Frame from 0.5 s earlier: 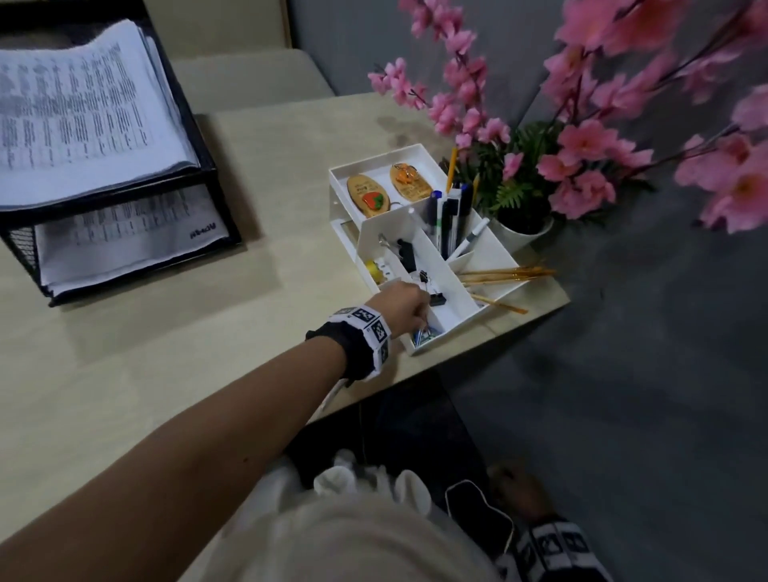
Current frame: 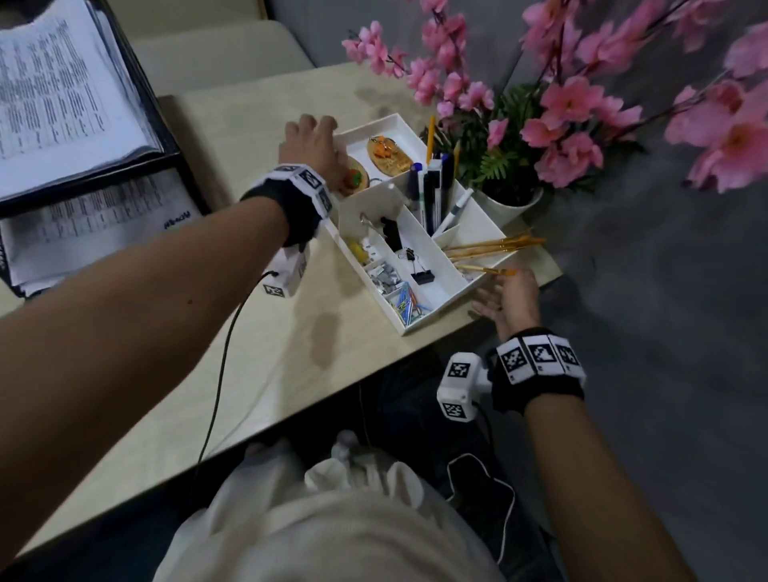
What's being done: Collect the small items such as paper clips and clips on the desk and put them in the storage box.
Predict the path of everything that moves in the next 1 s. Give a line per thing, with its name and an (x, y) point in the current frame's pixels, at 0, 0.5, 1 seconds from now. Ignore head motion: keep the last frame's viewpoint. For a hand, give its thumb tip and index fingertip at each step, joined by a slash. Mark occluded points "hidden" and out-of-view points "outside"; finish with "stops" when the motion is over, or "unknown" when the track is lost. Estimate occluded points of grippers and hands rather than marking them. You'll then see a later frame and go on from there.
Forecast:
white desk organizer with stationery: (408, 226) (339, 223) (316, 138)
left hand: (336, 150)/(330, 129) (226, 175)/(227, 216) (220, 143)/(214, 154)
right hand: (499, 268)/(494, 263) (426, 233)/(420, 238) (387, 161)/(382, 161)

